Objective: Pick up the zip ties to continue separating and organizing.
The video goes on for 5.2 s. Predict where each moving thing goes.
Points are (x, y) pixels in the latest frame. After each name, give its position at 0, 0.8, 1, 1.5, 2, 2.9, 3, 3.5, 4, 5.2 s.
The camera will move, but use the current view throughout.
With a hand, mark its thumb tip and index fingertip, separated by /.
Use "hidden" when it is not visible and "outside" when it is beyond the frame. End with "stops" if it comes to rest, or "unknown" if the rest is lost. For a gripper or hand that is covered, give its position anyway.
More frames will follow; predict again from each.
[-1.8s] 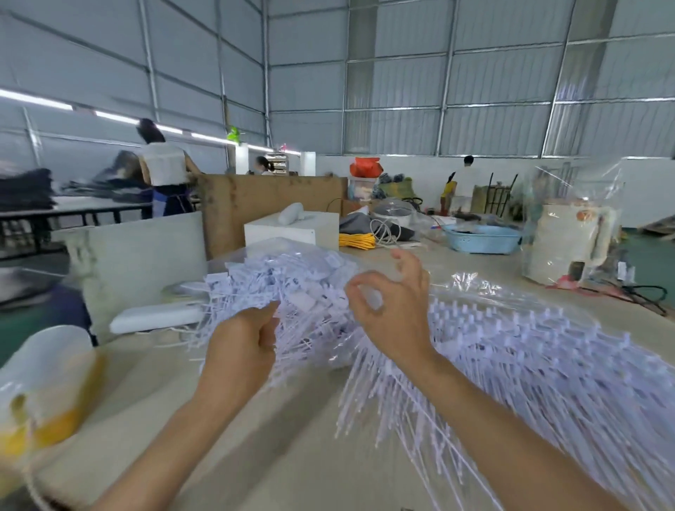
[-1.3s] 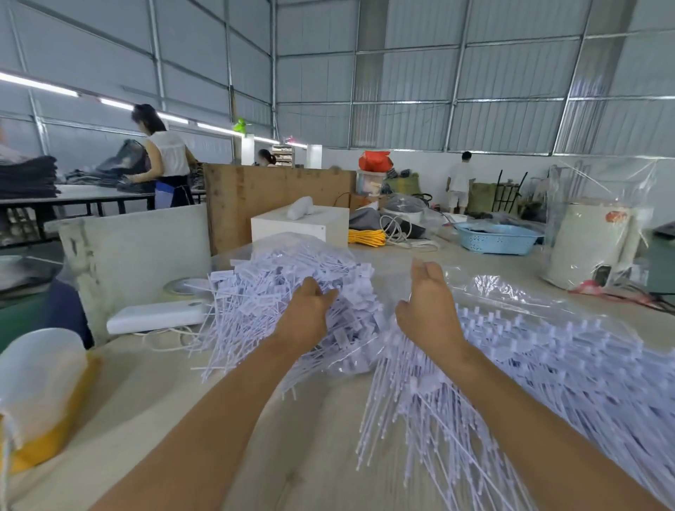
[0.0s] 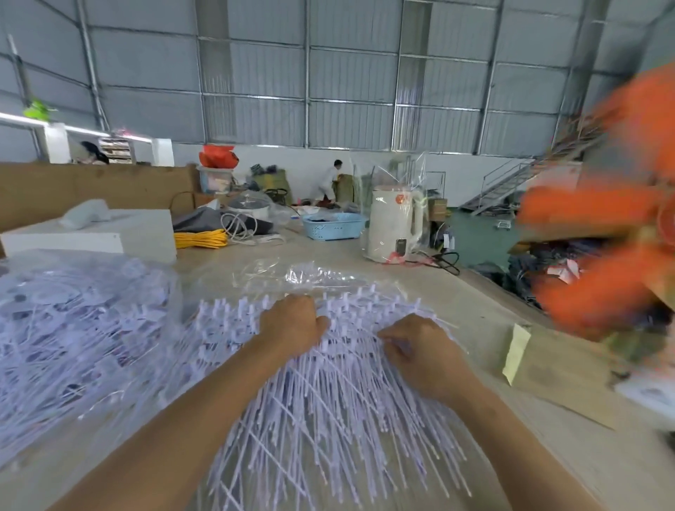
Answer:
strip of white zip ties: (343, 333) (350, 199) (369, 138) (366, 344) (343, 345) (245, 383) (246, 383) (244, 384) (217, 405) (365, 326)
left hand: (327, 313)/(308, 318) (321, 195)/(324, 204) (299, 171)/(310, 181) (336, 328)/(334, 321) (273, 360)/(263, 358) (410, 350)/(396, 334) (397, 339)/(386, 330) (401, 335)/(390, 333) (401, 327)/(378, 358) (403, 372)/(384, 297)
right hand: (389, 337)/(376, 330) (457, 289)/(446, 297) (462, 291)/(445, 289) (420, 337)/(409, 346) (437, 334)/(439, 327) (394, 327)/(392, 318) (412, 301)/(394, 316) (402, 299)/(409, 347) (406, 299)/(422, 326) (383, 304)/(375, 322)

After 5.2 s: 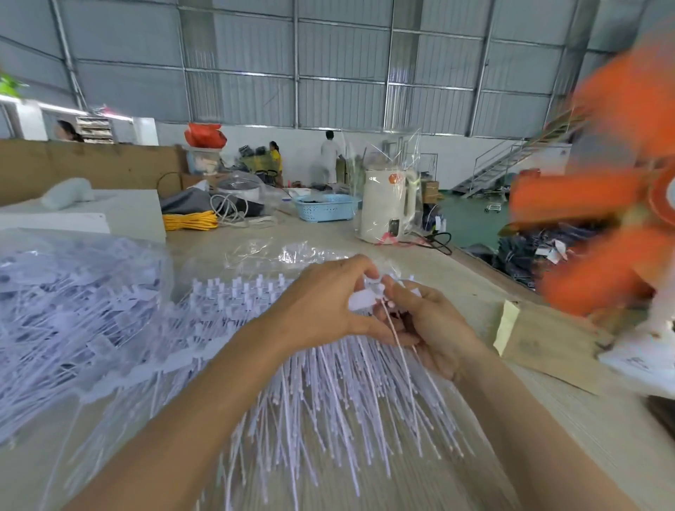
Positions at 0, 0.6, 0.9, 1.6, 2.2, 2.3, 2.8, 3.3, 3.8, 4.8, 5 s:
strip of white zip ties: (362, 300) (371, 311) (369, 311) (357, 315) (357, 305) (357, 301) (363, 291) (371, 307) (322, 301) (316, 305) (312, 307)
left hand: (400, 343)/(381, 271) (370, 311)/(360, 310) (382, 305)/(374, 326) (361, 315)/(367, 283) (351, 314)/(344, 324) (354, 309)/(345, 319) (373, 293)/(375, 305) (373, 296)/(371, 311) (335, 293)/(340, 302) (333, 310)/(326, 277) (326, 310)/(317, 319)
right hand: (380, 278)/(372, 297) (379, 282)/(361, 304) (384, 288)/(364, 293) (393, 268)/(373, 281) (355, 308)/(352, 294) (352, 304)/(354, 290) (380, 273)/(375, 304) (372, 283)/(371, 304) (376, 272)/(384, 280) (312, 289)/(326, 311) (311, 289)/(324, 307)

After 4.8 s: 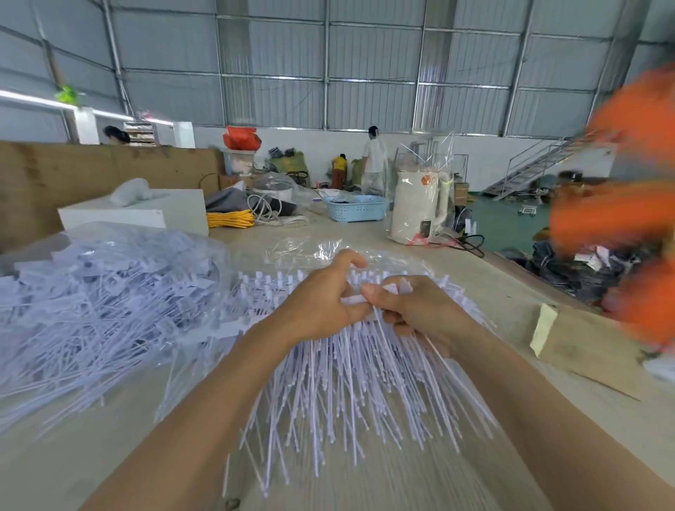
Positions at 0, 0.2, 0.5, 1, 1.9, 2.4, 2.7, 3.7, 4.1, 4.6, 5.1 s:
strip of white zip ties: (361, 298) (356, 300) (360, 294) (363, 293) (378, 282) (340, 292) (353, 308) (354, 297) (355, 300) (353, 307) (353, 305)
left hand: (377, 303)/(370, 272) (369, 303)/(360, 312) (359, 292)/(367, 307) (357, 296)/(353, 307) (372, 283)/(371, 296) (340, 285)/(341, 304) (342, 316)/(359, 279) (352, 296)/(356, 306) (342, 304)/(343, 317) (351, 298)/(352, 311) (360, 314)/(360, 272)
right hand: (358, 282)/(370, 304) (356, 283)/(369, 300) (356, 279)/(368, 292) (350, 285)/(358, 292) (381, 275)/(385, 279) (423, 241)/(439, 253) (438, 258)/(432, 258) (363, 288)/(361, 294) (356, 294)/(354, 294) (456, 264)/(462, 260) (390, 307)/(377, 303)

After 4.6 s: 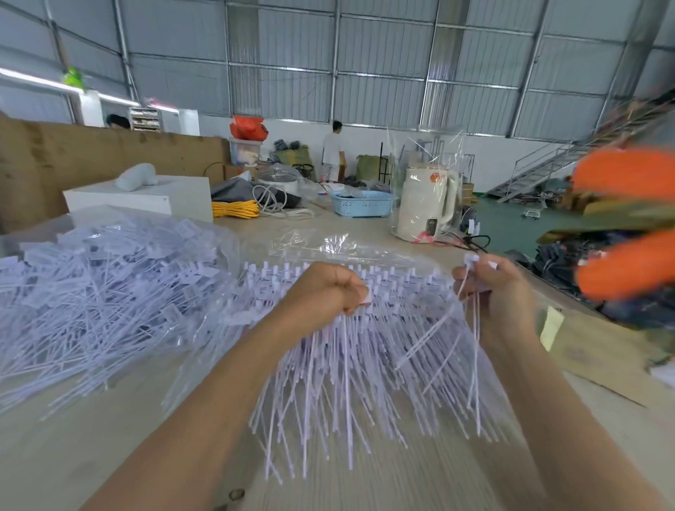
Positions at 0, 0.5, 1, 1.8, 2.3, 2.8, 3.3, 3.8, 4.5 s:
strip of white zip ties: (364, 301) (363, 300) (363, 295) (360, 297) (348, 293) (355, 310) (367, 292) (373, 292) (366, 292)
left hand: (362, 293)/(364, 306) (371, 309)/(373, 266) (378, 305)/(369, 260) (361, 287)/(365, 301) (353, 275)/(358, 296) (356, 313)/(366, 275) (371, 301)/(369, 259) (381, 297)/(376, 263) (350, 273)/(347, 297)
right hand: (470, 263)/(477, 258) (400, 304)/(388, 299) (369, 278)/(367, 301) (373, 282)/(367, 295) (480, 265)/(468, 265) (410, 280)/(406, 279) (400, 255)/(366, 288) (374, 278)/(376, 289) (374, 279)/(369, 288)

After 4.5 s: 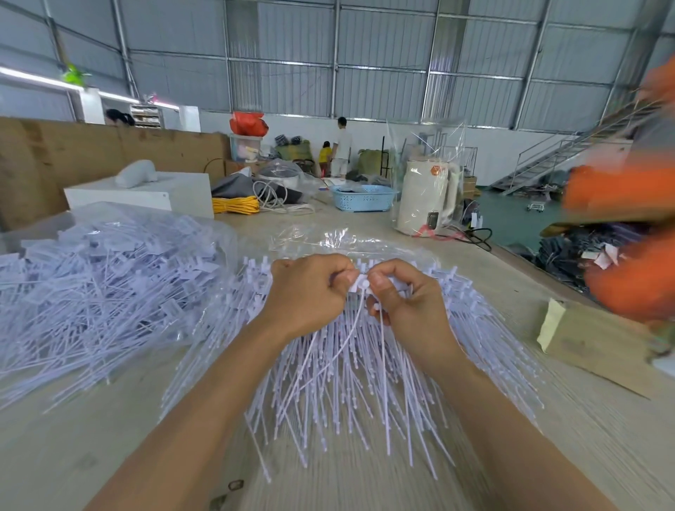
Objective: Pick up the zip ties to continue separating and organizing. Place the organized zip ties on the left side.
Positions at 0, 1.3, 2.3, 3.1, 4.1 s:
strip of white zip ties: (363, 284) (375, 260) (80, 298) hidden hidden
left hand: (348, 267)/(344, 290) (368, 254)/(383, 292) (68, 300)/(58, 333) (143, 267)/(141, 242) (336, 311)/(334, 306)
right hand: (371, 272)/(365, 281) (393, 197)/(382, 205) (91, 263)/(97, 269) (200, 263)/(220, 201) (387, 301)/(375, 303)

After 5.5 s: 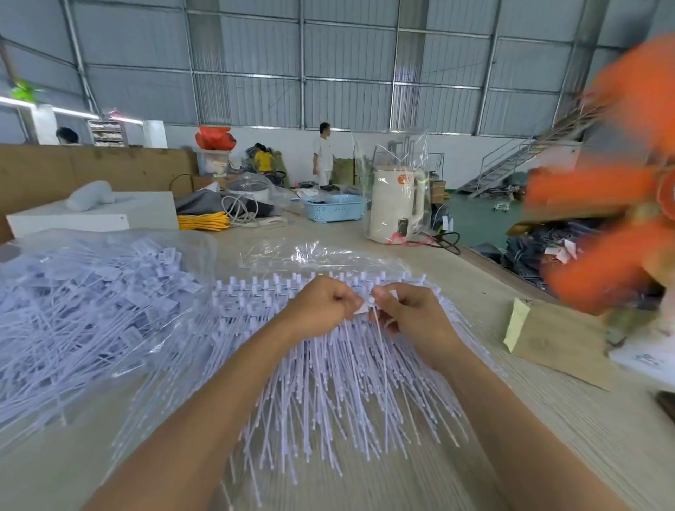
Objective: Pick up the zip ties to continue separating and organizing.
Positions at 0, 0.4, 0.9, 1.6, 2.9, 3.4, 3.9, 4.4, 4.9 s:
strip of white zip ties: (368, 305) (362, 297) (354, 292) (365, 291) (367, 292) (363, 294) (340, 302) (361, 296) (349, 287)
left hand: (364, 298)/(364, 312) (360, 295)/(362, 305) (356, 285)/(357, 293) (378, 308)/(368, 269) (360, 278)/(345, 302) (357, 293)/(353, 305) (346, 291)/(350, 306) (349, 301)/(357, 270) (356, 292)/(345, 283)
right hand: (372, 284)/(373, 308) (373, 283)/(368, 296) (431, 271)/(434, 268) (376, 281)/(374, 296) (379, 271)/(369, 289) (381, 277)/(371, 295) (442, 268)/(440, 263) (385, 267)/(369, 283) (363, 279)/(362, 289)

